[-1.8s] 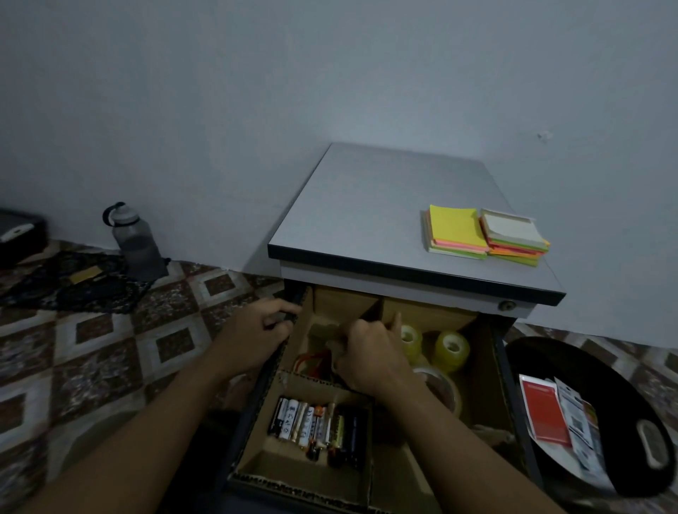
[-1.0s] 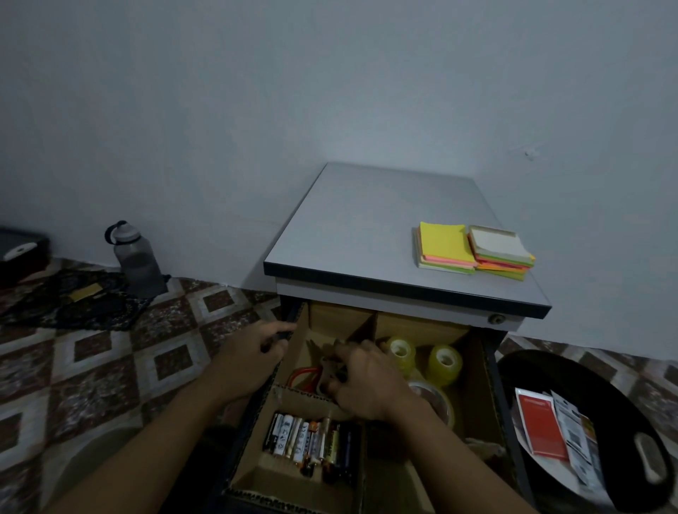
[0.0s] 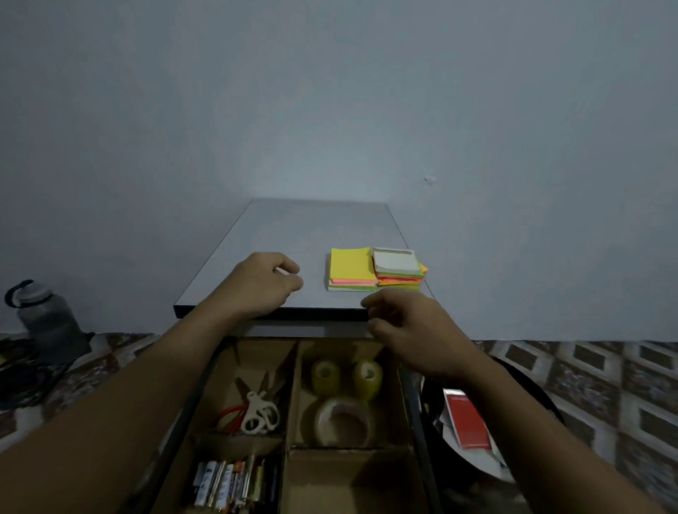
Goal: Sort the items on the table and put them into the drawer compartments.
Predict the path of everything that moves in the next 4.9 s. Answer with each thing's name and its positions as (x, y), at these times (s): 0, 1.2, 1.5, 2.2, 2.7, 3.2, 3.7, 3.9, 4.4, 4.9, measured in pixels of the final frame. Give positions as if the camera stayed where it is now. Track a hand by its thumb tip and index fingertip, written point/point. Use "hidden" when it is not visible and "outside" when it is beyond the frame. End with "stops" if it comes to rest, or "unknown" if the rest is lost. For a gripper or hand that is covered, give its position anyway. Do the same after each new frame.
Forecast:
yellow-topped sticky note stack: (352, 268) (353, 267) (354, 267) (354, 267) (333, 265) (313, 271) (313, 271) (309, 274) (304, 280) (318, 373)
white-topped sticky note stack: (398, 267) (393, 267) (394, 266) (396, 266) (396, 270) (389, 272) (376, 274) (378, 278) (388, 287) (407, 303)
left hand: (300, 276)/(303, 269) (354, 268)/(330, 264) (354, 270)/(334, 264) (353, 273)/(341, 261) (331, 273)/(321, 265) (308, 277)/(302, 272) (311, 278)/(302, 272) (308, 274)/(298, 247) (293, 286)/(298, 267) (291, 376)/(321, 340)
right hand: (371, 319)/(361, 302) (393, 257)/(415, 268) (390, 262)/(413, 270) (392, 268)/(411, 270) (395, 272)/(410, 271) (371, 267)/(400, 266) (363, 280)/(383, 269) (363, 283)/(384, 270) (375, 290)/(388, 262) (398, 305)/(409, 278)

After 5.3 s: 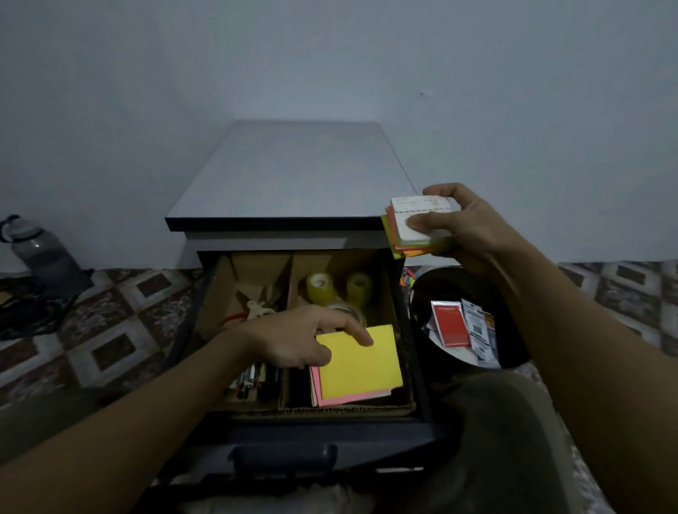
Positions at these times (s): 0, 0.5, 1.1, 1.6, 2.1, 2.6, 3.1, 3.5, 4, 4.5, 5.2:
yellow-topped sticky note stack: (357, 366) (367, 388) (354, 389) (354, 389) (354, 389) (354, 389) hidden hidden hidden hidden hidden
white-topped sticky note stack: (420, 225) (408, 233) (407, 237) (391, 260) (367, 347) (362, 382) stops
left hand: (327, 356)/(372, 340) (341, 387)/(384, 369) (327, 376)/(345, 394) (324, 343)/(338, 342) (301, 334)/(319, 306) (299, 335)/(312, 308) (298, 336)/(312, 309) (299, 338)/(313, 310) (300, 330)/(312, 319) (307, 337)/(315, 345) (306, 386)/(313, 407)
right hand: (410, 227)/(420, 198) (401, 237)/(409, 207) (401, 240)/(406, 211) (391, 267)/(385, 229) (372, 354)/(341, 315) (374, 383)/(320, 361) (360, 370)/(335, 343) (374, 366)/(364, 360) (387, 372)/(359, 356) (396, 353)/(361, 345) (405, 348)/(367, 347)

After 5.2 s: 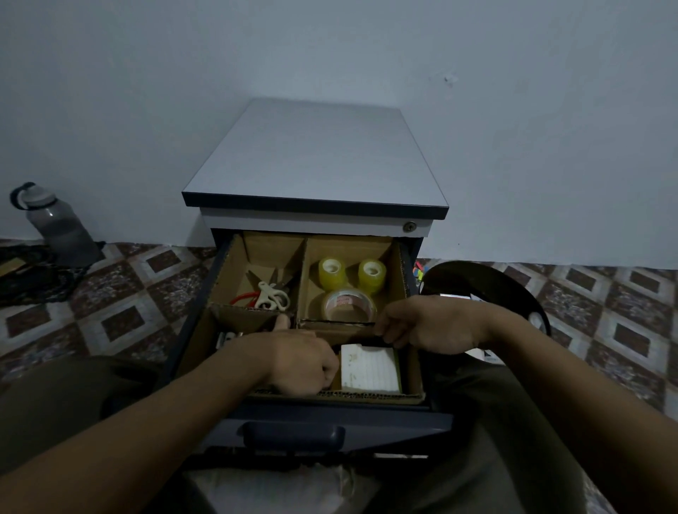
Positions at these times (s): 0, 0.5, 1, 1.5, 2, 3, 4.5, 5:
white-topped sticky note stack: (370, 369) (371, 370) (370, 371) (353, 373) (353, 373) (353, 373) hidden hidden
gray drawer with cardboard dividers: (305, 326) (305, 326) (305, 326) (305, 326) (305, 326) (306, 318) (309, 262) (315, 252)
left hand: (315, 368)/(321, 389) (318, 366)/(326, 384) (328, 367)/(325, 385) (328, 355)/(349, 335) (267, 360)/(269, 313) (262, 345)/(260, 304) (282, 278)/(254, 172) (283, 253)/(254, 186)
right hand: (417, 337)/(378, 333) (407, 349)/(378, 349) (404, 355)/(368, 345) (387, 353)/(366, 336) (333, 369)/(339, 319) (337, 347)/(353, 304) (341, 284)/(370, 191) (357, 264)/(365, 199)

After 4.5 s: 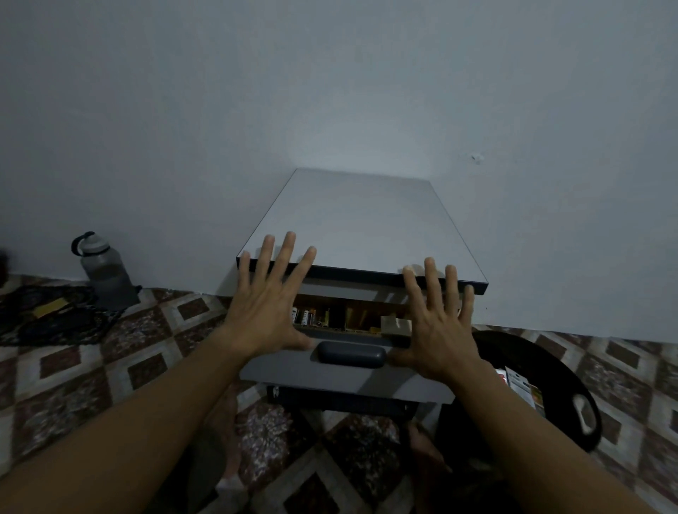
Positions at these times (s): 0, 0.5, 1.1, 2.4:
gray drawer with cardboard dividers: (350, 331) (353, 318) stops
left hand: (323, 345)/(306, 244) (322, 318)/(299, 253) (333, 273)/(314, 234) (312, 246)/(314, 230)
right hand: (380, 356)/(412, 266) (393, 333)/(403, 269) (383, 288)/(396, 252) (399, 257)/(397, 237)

